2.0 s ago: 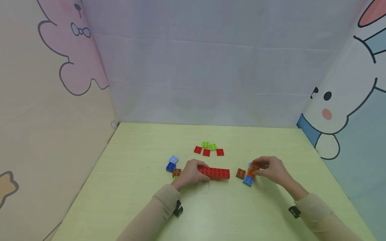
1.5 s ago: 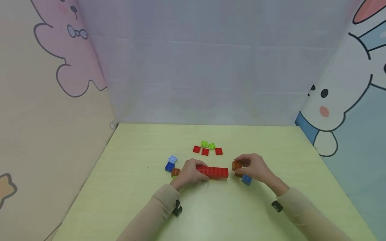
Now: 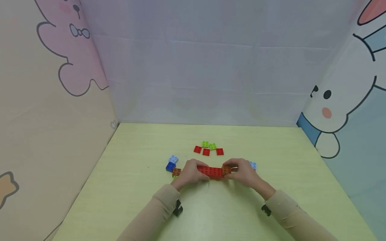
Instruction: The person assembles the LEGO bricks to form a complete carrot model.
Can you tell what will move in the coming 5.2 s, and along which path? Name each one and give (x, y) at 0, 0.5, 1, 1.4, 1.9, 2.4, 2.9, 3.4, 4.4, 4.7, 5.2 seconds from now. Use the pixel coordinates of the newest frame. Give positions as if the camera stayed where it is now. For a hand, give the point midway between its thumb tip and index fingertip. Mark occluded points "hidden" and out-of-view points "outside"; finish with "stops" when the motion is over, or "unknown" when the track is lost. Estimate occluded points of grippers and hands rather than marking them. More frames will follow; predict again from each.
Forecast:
left hand: (208, 174) (208, 174) (208, 174) (208, 174) (208, 174) (208, 174) (208, 174) (208, 174) (204, 164) (189, 152) (177, 153)

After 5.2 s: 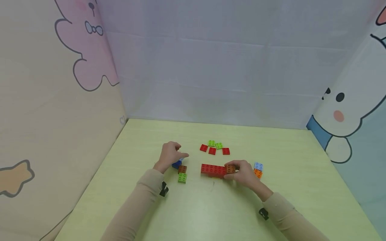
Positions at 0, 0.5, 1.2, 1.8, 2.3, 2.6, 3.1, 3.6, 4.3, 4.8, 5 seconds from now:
light blue square LEGO brick: (180, 156) (180, 156) (182, 155) (189, 153) (200, 161) (202, 165) (205, 166) stops
left hand: (183, 151) (180, 155) (181, 155) (192, 154) (203, 162) (206, 165) (208, 167) stops

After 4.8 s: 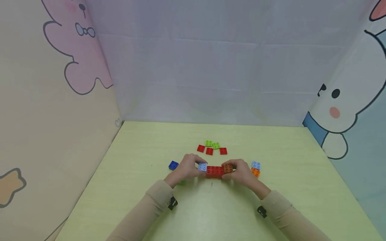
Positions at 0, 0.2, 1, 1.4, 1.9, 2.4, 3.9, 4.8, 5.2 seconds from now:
dark blue square LEGO brick: (173, 165) (173, 165) (173, 165) (173, 165) (173, 165) hidden (173, 166) (182, 157) (198, 158)
left hand: (205, 169) (205, 169) (205, 170) (206, 170) (206, 170) (197, 167) (174, 167) (184, 157) (200, 160)

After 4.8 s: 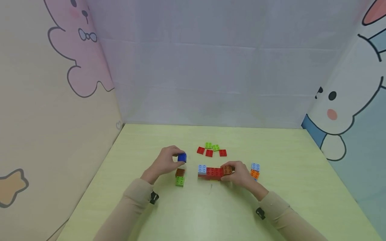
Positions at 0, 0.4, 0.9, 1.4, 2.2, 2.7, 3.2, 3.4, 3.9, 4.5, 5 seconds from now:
dark blue square LEGO brick: (182, 158) (197, 160) (208, 163) (211, 167) stops
left hand: (184, 159) (199, 161) (210, 164) (213, 168) (212, 171) stops

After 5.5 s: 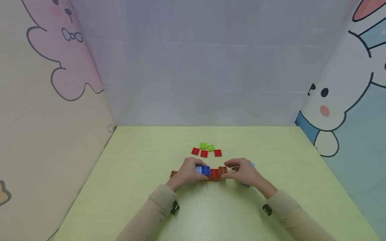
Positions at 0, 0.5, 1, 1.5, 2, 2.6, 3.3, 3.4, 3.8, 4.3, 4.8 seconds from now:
brown square LEGO brick: (223, 171) (223, 172) (223, 172) (223, 172) (223, 172) (223, 172) (223, 171) (223, 171) (223, 163) hidden hidden
light blue square LEGO brick: (253, 165) (253, 165) (253, 165) (251, 166) (249, 162) (238, 157) (220, 159) (218, 159) (215, 163) stops
right hand: (222, 169) (248, 159) (252, 163) (249, 166) (245, 161) (235, 157) (217, 159) (214, 160) (211, 164) (211, 166) (210, 167)

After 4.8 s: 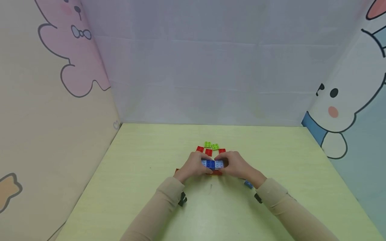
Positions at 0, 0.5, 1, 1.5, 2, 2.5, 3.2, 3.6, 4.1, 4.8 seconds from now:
brown square LEGO brick: (177, 170) (177, 170) (177, 170) (177, 170) (177, 170) (177, 170) (177, 170) (182, 172) (183, 166) (194, 157)
left hand: (211, 167) (211, 167) (211, 167) (211, 166) (211, 167) (206, 165) (181, 172) (180, 176) (184, 168) (197, 158)

